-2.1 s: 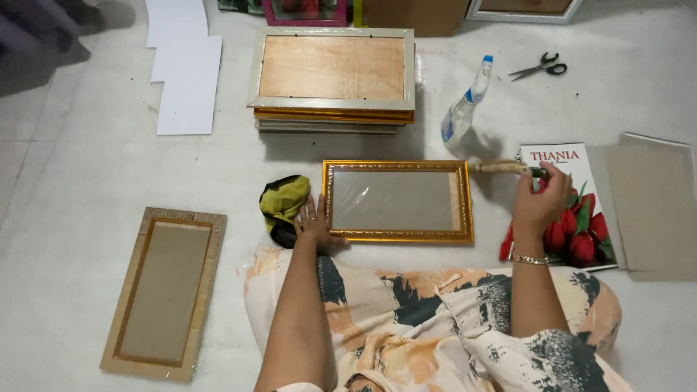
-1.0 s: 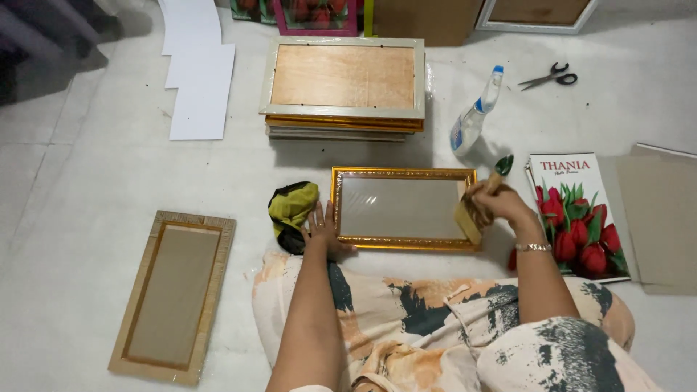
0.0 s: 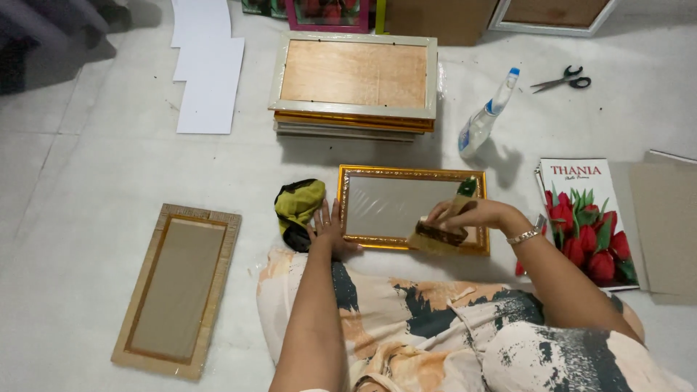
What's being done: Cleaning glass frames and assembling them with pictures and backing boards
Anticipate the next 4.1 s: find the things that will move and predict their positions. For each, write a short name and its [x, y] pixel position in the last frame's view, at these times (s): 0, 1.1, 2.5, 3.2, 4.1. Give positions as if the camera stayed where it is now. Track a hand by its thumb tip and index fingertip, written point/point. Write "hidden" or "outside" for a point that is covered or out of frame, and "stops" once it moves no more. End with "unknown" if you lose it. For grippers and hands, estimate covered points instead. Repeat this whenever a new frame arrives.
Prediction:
wide paintbrush with green-tipped handle: [448, 222] [393, 218] [367, 150] [472, 172] [356, 188]
left hand: [363, 247]/[335, 200] [362, 246]/[334, 198] [362, 246]/[335, 197] [366, 247]/[338, 197] [347, 234]/[328, 198]
right hand: [442, 225]/[433, 222] [387, 220]/[378, 217] [366, 144]/[357, 143] [459, 165]/[463, 160] [340, 184]/[348, 181]

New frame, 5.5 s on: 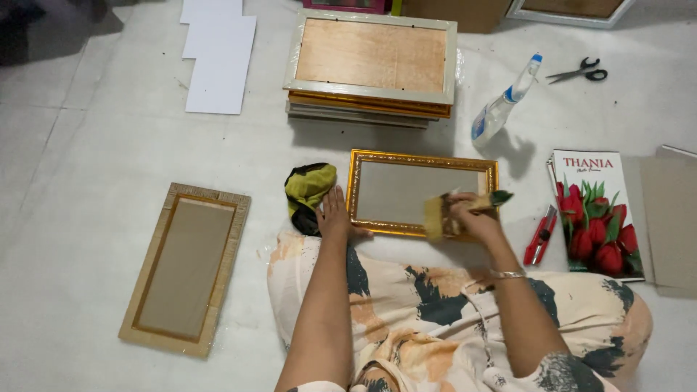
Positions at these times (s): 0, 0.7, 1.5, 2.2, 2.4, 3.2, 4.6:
wide paintbrush with green-tipped handle: [461, 211] [368, 188] [465, 173] [404, 157] [462, 163] [375, 192] [374, 191]
left hand: [372, 235]/[338, 187] [349, 216]/[337, 185] [374, 234]/[338, 187] [373, 235]/[339, 187] [377, 236]/[340, 187] [363, 230]/[339, 188] [368, 234]/[339, 189]
right hand: [451, 212]/[451, 205] [357, 185]/[357, 174] [465, 168]/[469, 159] [402, 154]/[395, 147] [452, 161]/[450, 150] [369, 187]/[365, 175] [367, 188]/[365, 179]

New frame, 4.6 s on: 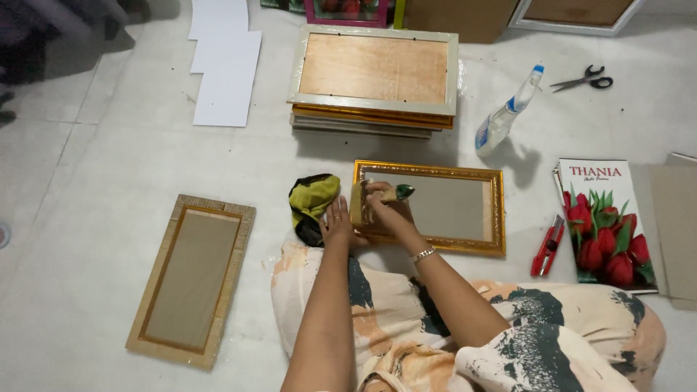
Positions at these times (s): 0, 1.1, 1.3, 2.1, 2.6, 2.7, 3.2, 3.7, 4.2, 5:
wide paintbrush with green-tipped handle: [375, 200] [386, 212] [414, 217] [388, 222] [470, 205] [505, 202] [391, 193] [448, 171] [468, 165] [416, 164]
left hand: [369, 243]/[341, 198] [344, 208]/[333, 194] [346, 199]/[338, 194] [340, 196]/[337, 193] [338, 197]/[335, 195] [337, 196]/[336, 193] [339, 195]/[339, 193] [344, 197]/[340, 194] [352, 197]/[348, 193] [355, 201]/[351, 197]
right hand: [367, 197]/[366, 188] [370, 211]/[369, 200] [397, 220]/[397, 205] [374, 225]/[371, 211] [441, 199]/[450, 197] [482, 196]/[490, 194] [376, 193]/[381, 186] [437, 172]/[434, 164] [465, 166]/[471, 161] [402, 163]/[410, 161]

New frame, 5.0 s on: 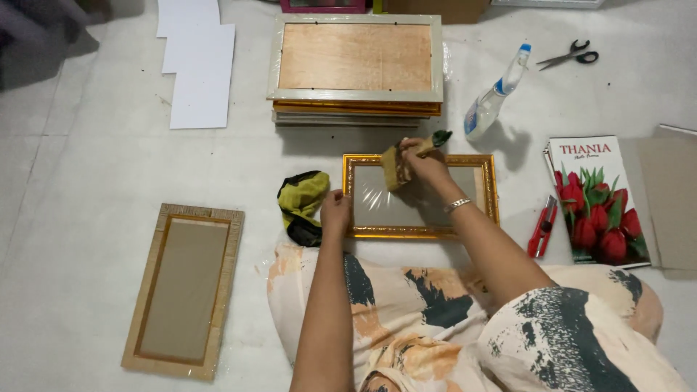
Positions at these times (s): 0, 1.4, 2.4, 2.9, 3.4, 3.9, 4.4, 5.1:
wide paintbrush with green-tipped handle: [409, 159] [542, 173] [519, 164] stops
clear spray bottle with blue nozzle: [491, 101] [491, 101] [491, 101] [509, 106] [529, 205] [488, 218] [460, 208] [483, 109]
left hand: [348, 197]/[344, 193] [357, 199]/[334, 188] [361, 199]/[332, 183] [363, 201]/[332, 183] [364, 203]/[333, 186] [359, 198]/[333, 185] [353, 192]/[333, 186] [355, 192]/[332, 184]
right hand: [394, 156]/[402, 153] [521, 177]/[509, 164] [486, 109]/[529, 79] [514, 93]/[536, 83] [492, 181]/[502, 185] [453, 205]/[467, 200] [426, 176]/[438, 163] [486, 96]/[505, 80]

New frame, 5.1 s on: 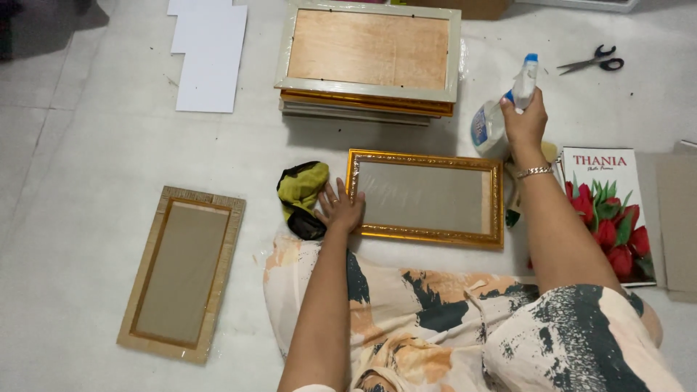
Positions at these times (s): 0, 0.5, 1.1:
yellow-green and black cloth: [302, 196] [308, 190] [325, 192]
left hand: [361, 190]/[339, 180] [304, 188]/[291, 196] [354, 203]/[349, 186]
right hand: [504, 102]/[526, 86] [489, 186]/[498, 166] [458, 219]/[453, 210]

